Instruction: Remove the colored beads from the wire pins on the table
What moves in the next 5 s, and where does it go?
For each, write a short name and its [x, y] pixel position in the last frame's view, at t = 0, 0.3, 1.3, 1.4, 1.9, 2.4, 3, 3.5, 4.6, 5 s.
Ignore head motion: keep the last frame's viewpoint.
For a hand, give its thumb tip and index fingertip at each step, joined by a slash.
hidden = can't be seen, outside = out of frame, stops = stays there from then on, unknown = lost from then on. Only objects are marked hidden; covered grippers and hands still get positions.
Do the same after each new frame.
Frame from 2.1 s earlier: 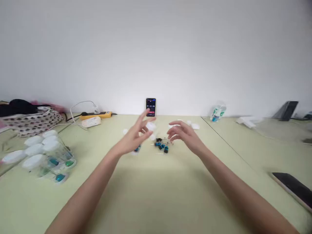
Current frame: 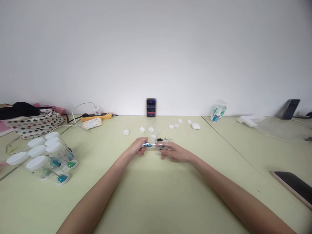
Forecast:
clear tube with white base: [154, 145] [153, 143] [130, 131] [130, 130] [137, 131] stops
clear tube with white base: [50, 171] [50, 171] [50, 171] [50, 171] [50, 171] [50, 171] [50, 171] hidden [159, 168] [155, 160]
white round cap: [37, 162] [37, 162] [37, 162] [37, 162] [37, 162] [37, 162] [37, 162] hidden [172, 164] [169, 154]
blue bead with wire pins: [148, 145] [151, 144] [159, 145] [159, 145] [159, 145] [159, 145] [159, 145] [159, 145] hidden hidden
blue bead with wire pins: [62, 178] [62, 178] [62, 178] [62, 178] [62, 178] [62, 178] [62, 178] hidden hidden [147, 163]
left hand: [148, 138]/[147, 144] [146, 137]/[145, 143] [128, 129]/[126, 130] [128, 129]/[125, 130] [137, 135]/[132, 133] [135, 142]/[136, 136] [55, 156]/[29, 145] unknown
right hand: [162, 150]/[156, 145] [165, 145]/[159, 146] [179, 134]/[176, 137] [181, 132]/[179, 136] [184, 132]/[187, 131] [192, 130]/[193, 128] [199, 131]/[198, 130] [199, 132]/[197, 131] [165, 164]/[166, 164] [167, 148]/[167, 157]

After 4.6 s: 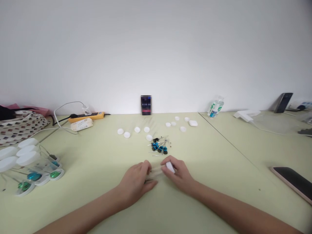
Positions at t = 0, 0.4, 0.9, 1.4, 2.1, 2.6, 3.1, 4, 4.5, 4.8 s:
clear tube with white base: [156, 172] [151, 163] [147, 158] [148, 158] [139, 153] [128, 148] [107, 132] [123, 126] stops
clear tube with white base: [43, 167] [43, 167] [43, 167] [43, 167] [43, 167] [43, 167] [43, 167] [43, 167] [48, 173] [123, 174]
white round cap: [170, 167] [167, 156] [168, 158] [170, 161] hidden hidden [188, 132] [187, 126] [189, 128] [185, 126]
white round cap: [28, 158] [28, 158] [28, 158] [28, 158] [28, 158] [28, 158] [28, 158] [53, 164] [66, 168] [134, 172]
blue bead with wire pins: hidden [142, 166] [135, 160] [145, 158] [154, 154] stops
left hand: [153, 181]/[149, 174] [146, 164]/[142, 166] [136, 154]/[137, 163] [139, 155]/[138, 163] [131, 147]/[130, 154] [121, 142]/[121, 145] [105, 133]/[102, 129] unknown
right hand: [163, 168]/[163, 167] [164, 150]/[165, 160] [166, 162]/[158, 157] [161, 161]/[155, 159] [169, 153]/[165, 157] [178, 145]/[175, 142] [187, 134]/[184, 131] [188, 129]/[184, 127] [189, 129]/[185, 127] [159, 164]/[157, 154]

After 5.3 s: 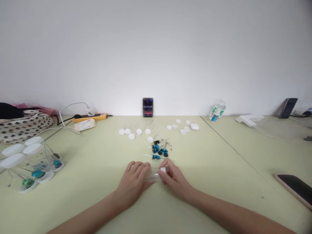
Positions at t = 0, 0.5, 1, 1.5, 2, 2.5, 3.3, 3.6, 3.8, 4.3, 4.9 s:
clear tube with white base: [153, 175] [149, 170] [144, 168] [145, 168] [133, 159] [104, 142] [120, 122] stops
clear tube with white base: [46, 157] [46, 157] [46, 157] [46, 157] [46, 157] [46, 157] [46, 157] [50, 158] [53, 158] [109, 166] [147, 175]
white round cap: [163, 172] [166, 165] [168, 171] [167, 168] [174, 158] [190, 141] [191, 131] stops
white round cap: [33, 149] [33, 149] [33, 149] [33, 149] [33, 149] [33, 149] [33, 149] [41, 150] [46, 150] [118, 162] [161, 165]
green bead with wire pins: hidden [138, 173] [132, 170] [141, 167] [153, 160] stops
blue bead with wire pins: [57, 163] [57, 163] [57, 163] [57, 163] [57, 163] [57, 163] [57, 163] [57, 163] [57, 163] [98, 173] [137, 182]
left hand: [151, 180]/[152, 170] [141, 176]/[140, 173] [134, 160]/[131, 174] [136, 162]/[132, 174] [127, 155]/[126, 159] [97, 140]/[98, 137] [99, 146]/[100, 132] unknown
right hand: [160, 171]/[163, 172] [165, 161]/[166, 165] [168, 172]/[157, 165] [158, 170]/[154, 167] [166, 159]/[164, 159] [186, 141]/[190, 140] [191, 133]/[193, 129] [191, 133]/[192, 130] [191, 134]/[192, 130] [178, 137]/[179, 132] [155, 161]/[153, 170]

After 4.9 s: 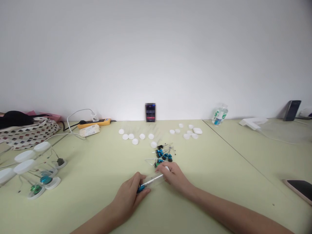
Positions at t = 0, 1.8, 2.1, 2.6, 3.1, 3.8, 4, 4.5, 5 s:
clear tube with white base: [152, 181] [106, 143] [109, 136] [116, 131] stops
clear tube with white base: [36, 174] [36, 174] [36, 174] hidden hidden [157, 178] [156, 179] [147, 179] [149, 180]
white round cap: [166, 170] [194, 137] [198, 138] [199, 136] [198, 137] [196, 139] stops
white round cap: [24, 166] [24, 166] [24, 166] [24, 166] [88, 169] [169, 171] [169, 172] [170, 175] [173, 188]
blue bead with wire pins: [141, 189] [163, 160] [163, 160] [163, 160] [163, 160] hidden hidden hidden hidden
blue bead with wire pins: [46, 180] [46, 180] [46, 180] hidden hidden [149, 179] [147, 181] [144, 182] [147, 180]
left hand: [146, 188]/[146, 183] [107, 143]/[103, 144] [110, 139]/[105, 137] [84, 142]/[79, 130] unknown
right hand: [160, 166]/[158, 175] [191, 136]/[191, 139] [193, 135]/[196, 136] [196, 135]/[196, 134] [197, 136]/[196, 134] [162, 167]/[167, 171] [163, 164]/[168, 171] [169, 172]/[162, 169] [166, 183]/[157, 183]

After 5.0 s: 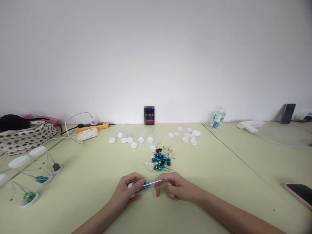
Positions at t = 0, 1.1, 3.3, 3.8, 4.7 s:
clear tube with white base: [147, 185] [108, 147] [115, 141] stops
clear tube with white base: [15, 189] [15, 189] hidden [155, 190] [151, 187]
white round cap: [171, 194] [190, 147] hidden hidden hidden
white round cap: [3, 180] [3, 180] hidden [169, 181] [170, 189]
blue bead with wire pins: [145, 185] [156, 177] [155, 170] stops
green bead with wire pins: [29, 196] [29, 196] hidden hidden [140, 190]
left hand: [144, 179]/[144, 185] [109, 154]/[108, 147] unknown
right hand: [164, 188]/[155, 189] [187, 146]/[188, 145] [156, 179]/[151, 170] [160, 174]/[160, 181] [163, 194]/[152, 187]

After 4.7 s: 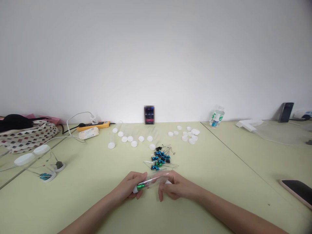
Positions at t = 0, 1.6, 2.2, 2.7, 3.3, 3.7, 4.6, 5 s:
clear tube with white base: [151, 183] [96, 144] [101, 139] [104, 139] stops
clear tube with white base: [36, 169] [36, 169] [36, 169] [36, 169] [79, 175] [153, 199] [143, 197] [146, 204]
white round cap: [169, 184] hidden [187, 140] [187, 141] stops
white round cap: [24, 159] [24, 159] [24, 159] [24, 159] [83, 161] [163, 195] [171, 185] [170, 200]
green bead with wire pins: [141, 186] [158, 178] stops
blue bead with wire pins: [45, 176] [45, 176] [45, 176] [45, 176] [75, 185] [89, 190] [132, 204] [135, 211]
left hand: [147, 172]/[142, 192] [98, 148]/[93, 142] [107, 142]/[102, 135] unknown
right hand: [162, 189]/[152, 183] [184, 148]/[182, 155] [182, 141]/[184, 139] [183, 140]/[182, 141] [179, 145]/[177, 145] [154, 194]/[152, 190] [169, 193]/[159, 184] [172, 211]/[151, 208]

